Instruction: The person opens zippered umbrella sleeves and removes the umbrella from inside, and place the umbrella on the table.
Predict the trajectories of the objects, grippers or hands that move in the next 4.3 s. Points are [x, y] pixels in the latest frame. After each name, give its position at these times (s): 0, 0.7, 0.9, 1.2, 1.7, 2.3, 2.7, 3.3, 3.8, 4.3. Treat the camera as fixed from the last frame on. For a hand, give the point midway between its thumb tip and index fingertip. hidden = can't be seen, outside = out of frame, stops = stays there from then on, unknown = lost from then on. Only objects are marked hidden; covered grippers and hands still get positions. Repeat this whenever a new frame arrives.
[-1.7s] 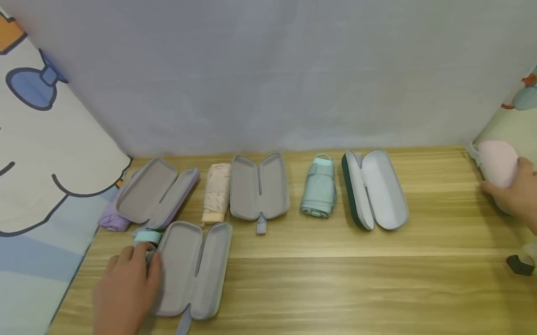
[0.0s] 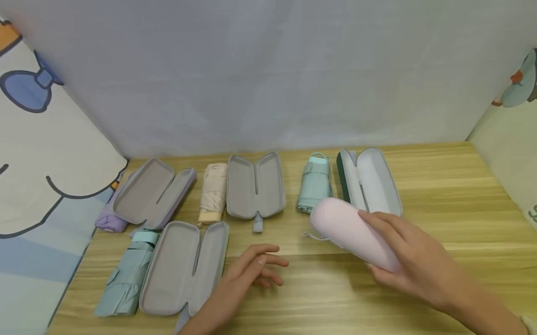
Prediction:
pink zippered umbrella case: [356, 234] [329, 265] [328, 265] [328, 269] [328, 282] [321, 303] [317, 306] stops
left hand: [271, 246] [295, 271] [292, 270] [284, 271] [271, 264] [276, 270] [278, 277] [286, 273] [300, 269] [302, 260]
right hand: [356, 232] [331, 260] [329, 261] [329, 264] [329, 277] [321, 298] [316, 302] [312, 301] stops

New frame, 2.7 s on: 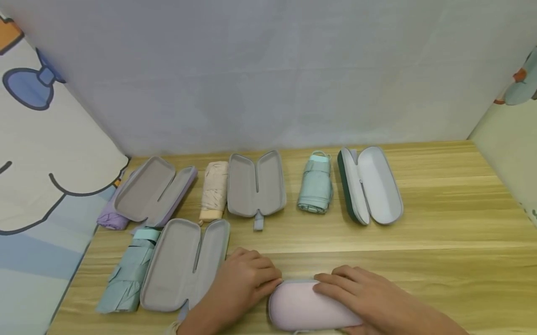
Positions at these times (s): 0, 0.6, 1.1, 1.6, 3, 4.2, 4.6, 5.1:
pink zippered umbrella case: [317, 304] [313, 304] [312, 301] [315, 301] [322, 298] [316, 279] stops
left hand: [279, 275] [287, 271] [301, 267] [302, 258] [333, 310] [318, 278] stops
right hand: [317, 300] [313, 299] [314, 299] [313, 296] [315, 265] [360, 262] [362, 282] [347, 300]

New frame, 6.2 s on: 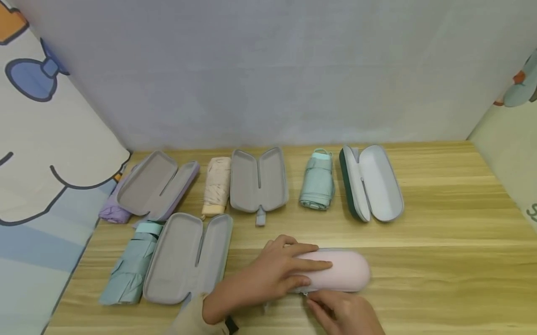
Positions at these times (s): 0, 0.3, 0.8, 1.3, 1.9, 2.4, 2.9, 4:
pink zippered umbrella case: [316, 272] [316, 269] [314, 267] [314, 262] [317, 267] [320, 275] [320, 283] [316, 286]
dark green folded umbrella: hidden hidden hidden hidden [319, 249] [316, 261] stops
left hand: [314, 266] [294, 261] [280, 260] [278, 257] [277, 268] [285, 261] [291, 266] [321, 331]
right hand: [303, 295] [328, 276] [351, 250] [346, 247] [352, 267] [356, 288] [351, 278] [311, 258]

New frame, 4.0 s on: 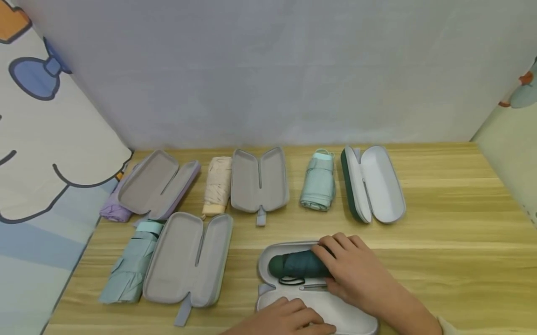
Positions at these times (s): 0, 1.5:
pink zippered umbrella case: [315, 288] [318, 273]
dark green folded umbrella: [312, 263] [391, 269]
left hand: [321, 333] [282, 262]
right hand: [311, 259] [382, 269]

